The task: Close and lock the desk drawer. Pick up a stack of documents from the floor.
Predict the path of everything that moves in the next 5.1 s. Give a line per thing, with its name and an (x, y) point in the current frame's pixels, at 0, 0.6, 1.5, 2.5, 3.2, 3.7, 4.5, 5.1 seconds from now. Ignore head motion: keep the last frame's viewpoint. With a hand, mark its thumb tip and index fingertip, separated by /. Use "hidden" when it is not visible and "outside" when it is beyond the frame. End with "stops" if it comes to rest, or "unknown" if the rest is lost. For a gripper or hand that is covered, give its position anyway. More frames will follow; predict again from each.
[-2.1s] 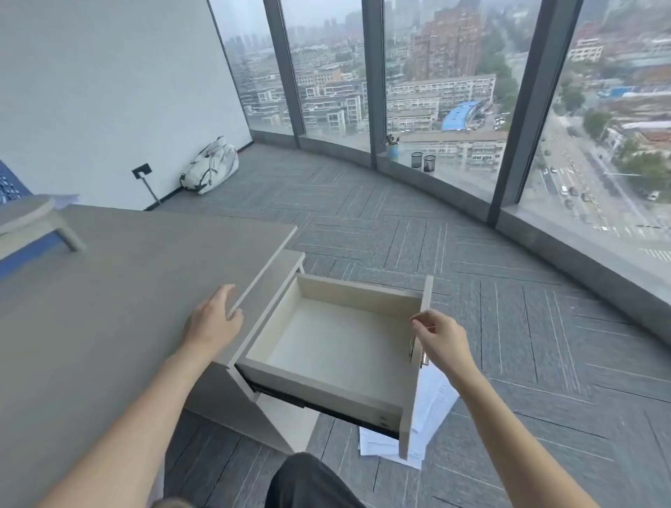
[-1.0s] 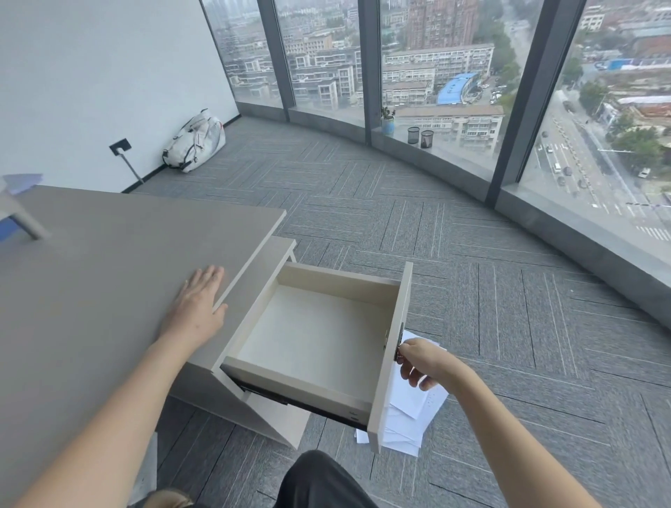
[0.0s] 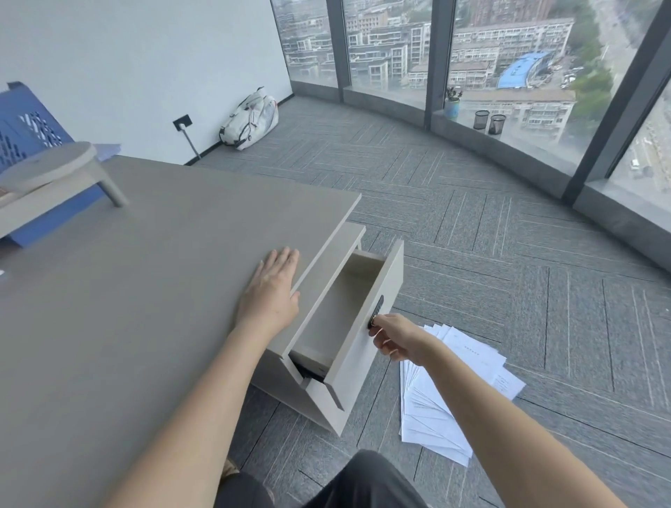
beige desk drawer: (354, 319) (335, 311) (329, 300) stops
small drawer key: (372, 325) (338, 310) (330, 308) (333, 304) (336, 306) (337, 308) (337, 308) hidden
left hand: (292, 286)/(290, 244) (291, 284)/(290, 241) (291, 285)/(291, 243) (295, 289)/(291, 244) (387, 310)/(384, 282) (478, 332)/(470, 308) (457, 327)/(459, 320) (429, 355)/(430, 351)
right hand: (376, 326)/(374, 336) (342, 315)/(341, 322) (339, 310)/(335, 316) (349, 317)/(342, 309) (455, 323)/(450, 311) (615, 365)/(603, 333) (529, 341)/(525, 335) (489, 366)/(487, 366)

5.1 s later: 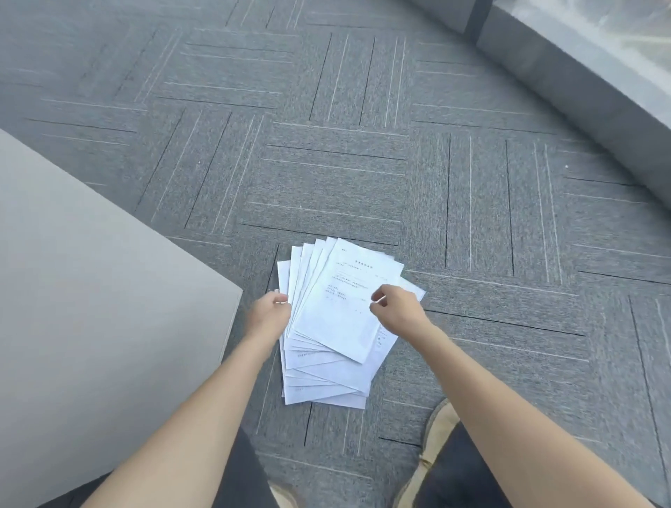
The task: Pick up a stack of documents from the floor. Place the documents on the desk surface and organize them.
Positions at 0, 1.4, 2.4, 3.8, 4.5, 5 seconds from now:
stack of white documents: (338, 319) (338, 317) (338, 318) (266, 30) hidden hidden
left hand: (287, 310)/(292, 299) (282, 308)/(282, 299) (297, 322)/(291, 303) (160, 81)/(198, 105) unknown
right hand: (375, 305)/(374, 301) (391, 310)/(391, 303) (369, 319)/(371, 320) (375, 74)/(364, 35) unknown

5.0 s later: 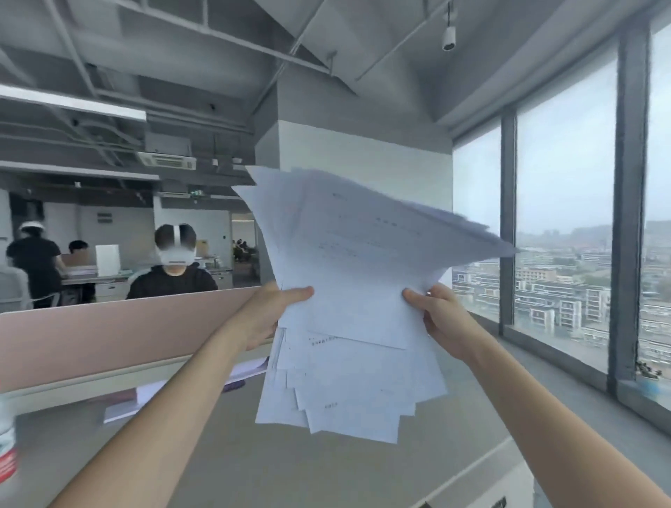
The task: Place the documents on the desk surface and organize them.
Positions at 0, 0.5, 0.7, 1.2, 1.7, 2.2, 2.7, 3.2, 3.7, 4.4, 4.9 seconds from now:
stack of white documents: (354, 304) (258, 397) (251, 406) (253, 374) (251, 349) (250, 369) (255, 377) (257, 383) (258, 380) (262, 369) (265, 380)
left hand: (317, 291)/(320, 287) (201, 379)/(201, 380) (219, 376)/(222, 379) (222, 374)/(226, 370) (222, 365)/(221, 359) (231, 365)/(223, 359) (232, 358)/(229, 354) (237, 377)/(236, 371) (237, 378)/(235, 371) (240, 391)/(242, 386) (248, 389)/(246, 387)
right hand: (403, 298)/(396, 294) (298, 361)/(297, 355) (286, 353)/(283, 364) (280, 344)/(279, 341) (275, 325)/(277, 320) (272, 329)/(273, 322) (273, 316)/(276, 305) (277, 321)/(275, 309) (276, 351)/(279, 338) (284, 360)/(287, 342) (287, 369)/(291, 356)

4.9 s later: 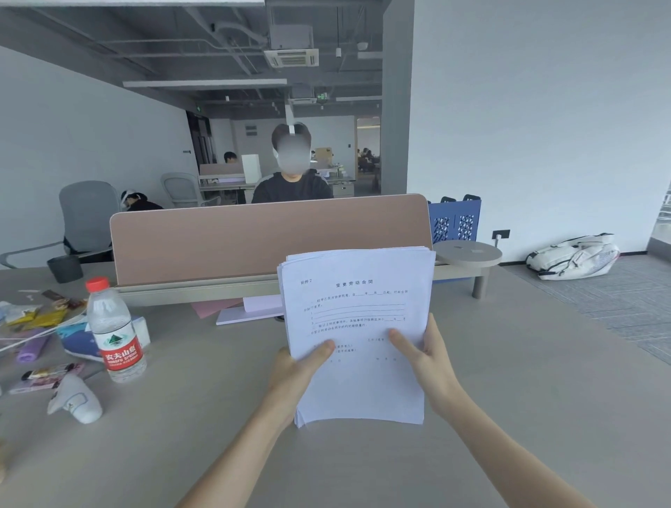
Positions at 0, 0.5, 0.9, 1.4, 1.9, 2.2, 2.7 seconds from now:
stack of white documents: (359, 335) (363, 330) (368, 328) (470, 360) (533, 352) (531, 345) (529, 340)
left hand: (334, 344)/(334, 339) (339, 345)/(339, 344) (348, 348)/(348, 351) (431, 350)/(432, 352) (494, 349)/(487, 337) (496, 336)/(489, 329) (499, 334)/(494, 339)
right hand: (391, 328)/(400, 308) (410, 330)/(416, 344) (414, 357)/(412, 361) (532, 374)/(505, 363) (591, 351)/(577, 339) (588, 338)/(576, 333) (580, 344)/(566, 332)

